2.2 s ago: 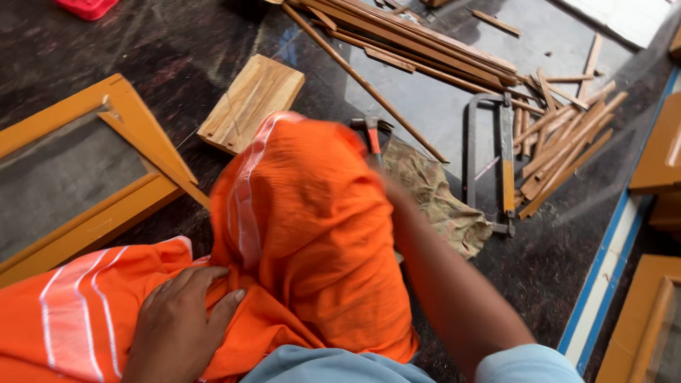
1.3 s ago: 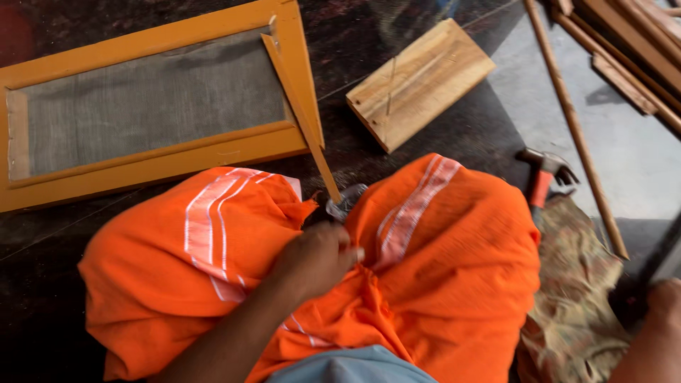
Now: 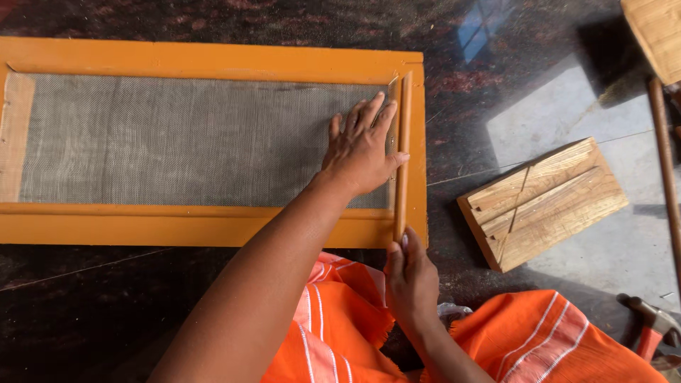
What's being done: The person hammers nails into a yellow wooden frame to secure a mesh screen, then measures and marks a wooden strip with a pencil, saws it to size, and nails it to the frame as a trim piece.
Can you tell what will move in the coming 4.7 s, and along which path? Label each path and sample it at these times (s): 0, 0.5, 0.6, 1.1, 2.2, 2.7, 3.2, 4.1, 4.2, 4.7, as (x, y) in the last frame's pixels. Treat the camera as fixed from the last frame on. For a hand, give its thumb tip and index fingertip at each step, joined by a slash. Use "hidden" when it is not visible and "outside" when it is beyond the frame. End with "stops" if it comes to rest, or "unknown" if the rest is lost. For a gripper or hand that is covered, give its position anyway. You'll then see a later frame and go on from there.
yellow wooden trim strip: (402, 176) (390, 177) (390, 178) (388, 181) (387, 188) (385, 191) stops
red and white pen: (404, 242) (396, 242) (398, 240) (400, 242) (447, 243) (468, 173) (409, 173) (390, 176) stops
left hand: (404, 156)/(390, 99) (399, 160)/(390, 105) (399, 160)/(390, 106) (398, 160)/(389, 106) (396, 163)/(386, 107) (395, 167)/(385, 111) stops
right hand: (395, 245)/(404, 227) (391, 246)/(406, 213) (391, 245)/(405, 212) (393, 248)/(402, 214) (478, 207)/(456, 226) (455, 194)/(447, 189) (389, 204)/(381, 197) (387, 205)/(385, 201) stops

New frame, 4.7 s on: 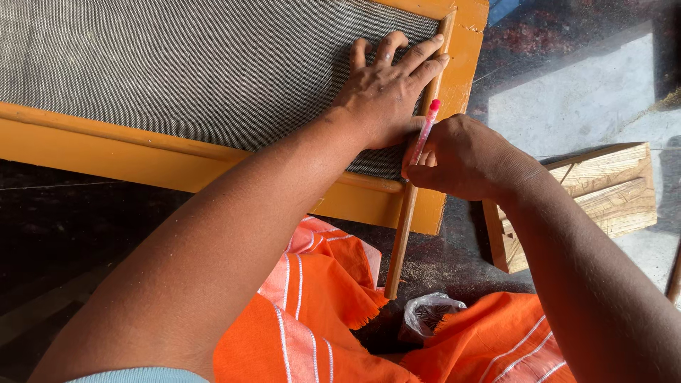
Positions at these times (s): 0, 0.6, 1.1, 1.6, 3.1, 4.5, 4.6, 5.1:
yellow wooden trim strip: (416, 160) (417, 158) (416, 156) (419, 151) (528, 202) (541, 194) (539, 185) (531, 164)
red and white pen: (424, 137) (425, 135) (424, 131) (431, 241) (530, 190) (551, 268) (570, 261) (608, 210)
left hand: (431, 133)/(442, 57) (433, 131)/(443, 55) (432, 129)/(442, 53) (427, 126)/(438, 54) (504, 215)/(505, 190) (530, 199)/(526, 171) (531, 192)/(521, 163) (524, 170)/(521, 140)
right hand: (415, 172)/(416, 167) (416, 171)/(416, 167) (412, 171)/(413, 167) (410, 216)/(432, 195) (558, 215)/(589, 188) (568, 287)/(609, 271) (586, 279)/(633, 268) (610, 310)/(654, 308)

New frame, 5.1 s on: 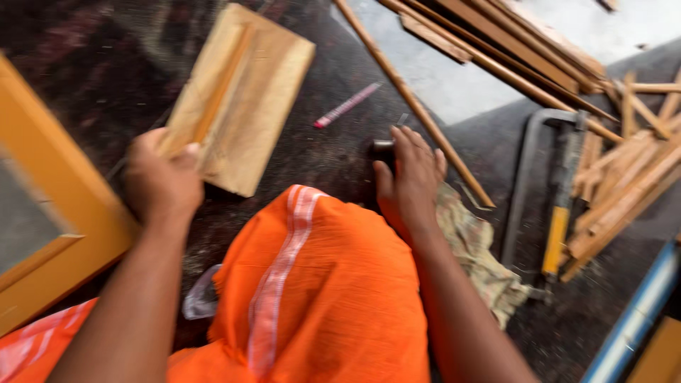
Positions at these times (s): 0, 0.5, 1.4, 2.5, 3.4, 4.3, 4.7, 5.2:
yellow wooden trim strip: (198, 136) (190, 141) (163, 147) (179, 153) (183, 172) (173, 151) stops
hacksaw: (541, 197) (541, 197) (549, 200) (325, 196) outside outside outside outside
left hand: (194, 147)/(162, 132) (193, 151)/(167, 139) (153, 146)/(136, 138) (174, 158)/(148, 144) (180, 165)/(151, 140) (174, 164)/(144, 142) stops
right hand: (389, 164)/(406, 134) (503, 244)/(526, 243) (449, 236)/(456, 243) (491, 151)/(487, 192) (241, 217)/(228, 190) (214, 204)/(209, 185) (208, 207)/(205, 186) (209, 203)/(204, 185)

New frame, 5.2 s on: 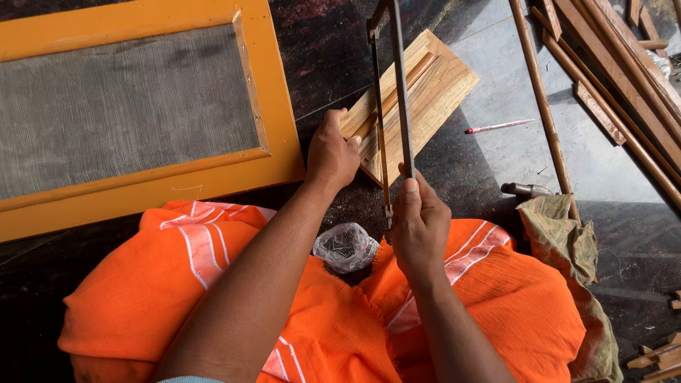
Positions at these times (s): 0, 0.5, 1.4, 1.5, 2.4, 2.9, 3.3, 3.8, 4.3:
yellow wooden trim strip: (362, 128) (363, 128) (364, 120) (364, 122) (359, 119) (361, 123) (362, 114) (362, 119) (365, 113)
hacksaw: (393, 117) (392, 115) (389, 108) (389, 111) (379, 109) (382, 112) (380, 93) (380, 99) (390, 112)
left hand: (356, 139)/(340, 112) (358, 137)/(341, 109) (362, 130)/(366, 112) (364, 132)/(366, 113) (357, 133)/(363, 116) (358, 130)/(366, 113) (357, 128)/(365, 108) (359, 124)/(345, 93) (359, 122)/(345, 91)
right hand: (410, 183)/(399, 166) (407, 182)/(395, 167) (396, 180)/(390, 162) (394, 180)/(390, 162) (389, 185)/(381, 173) (391, 180)/(385, 170) (389, 170)/(384, 158) (391, 175)/(386, 162) (398, 192)/(391, 185)

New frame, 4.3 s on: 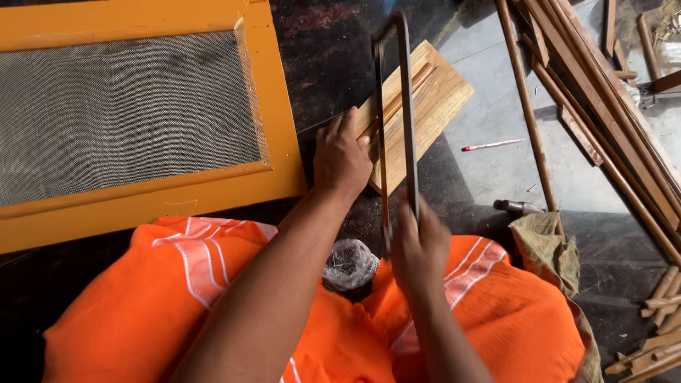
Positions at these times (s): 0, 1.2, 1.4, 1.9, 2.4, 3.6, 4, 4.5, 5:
yellow wooden trim strip: (367, 132) (366, 133) (361, 126) (363, 126) (357, 125) (360, 126) (350, 138) (253, 136) (279, 114)
hacksaw: (397, 133) (395, 111) (398, 156) (392, 103) (389, 118) (397, 79) (401, 146) (475, 151) (431, 158)
left hand: (361, 140)/(349, 109) (359, 137)/(348, 103) (358, 135)/(346, 102) (361, 136)/(349, 105) (359, 126)/(345, 93) (360, 133)/(351, 97) (359, 126)/(345, 95) (323, 127)/(328, 122) (296, 170)/(304, 170)
right hand: (403, 211)/(394, 204) (405, 189)/(397, 187) (404, 218)/(397, 218) (406, 187)/(398, 185) (403, 188)/(390, 194) (410, 151)/(403, 143) (420, 207)/(411, 195) (500, 217)/(475, 207) (405, 214)/(425, 199)

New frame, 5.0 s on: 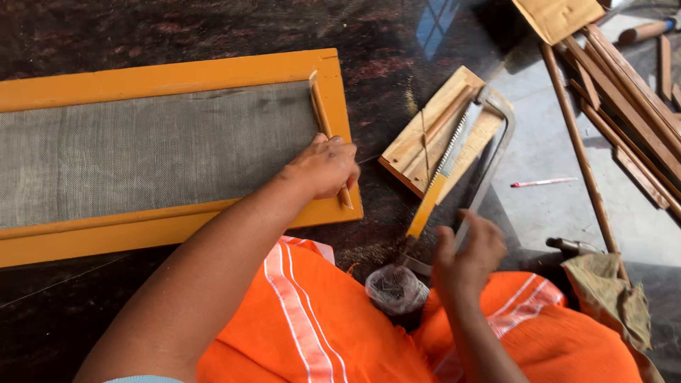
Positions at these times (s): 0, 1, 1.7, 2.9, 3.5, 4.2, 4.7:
yellow wooden trim strip: (330, 139) (316, 134) (314, 132) (324, 138) stops
crumpled khaki cloth: (614, 303) (614, 303) (614, 303) (614, 303) (577, 288) outside hidden
red-handled claw hammer: (572, 248) (572, 248) (572, 248) (572, 248) (572, 248) (572, 248) (572, 277)
small metal nail: hidden hidden hidden hidden hidden (397, 176) (373, 139)
left hand: (339, 188)/(346, 188) (332, 128)/(310, 86) (330, 136)/(318, 96) (382, 288)/(376, 288) (390, 285)/(389, 286) (390, 177)/(397, 173) (367, 141)/(371, 136)
right hand: (436, 231)/(455, 219) (339, 194)/(345, 182) (345, 194)/(334, 172) (533, 192)/(540, 185) (568, 236)/(570, 236) (612, 312)/(632, 321) (581, 278)/(593, 285)

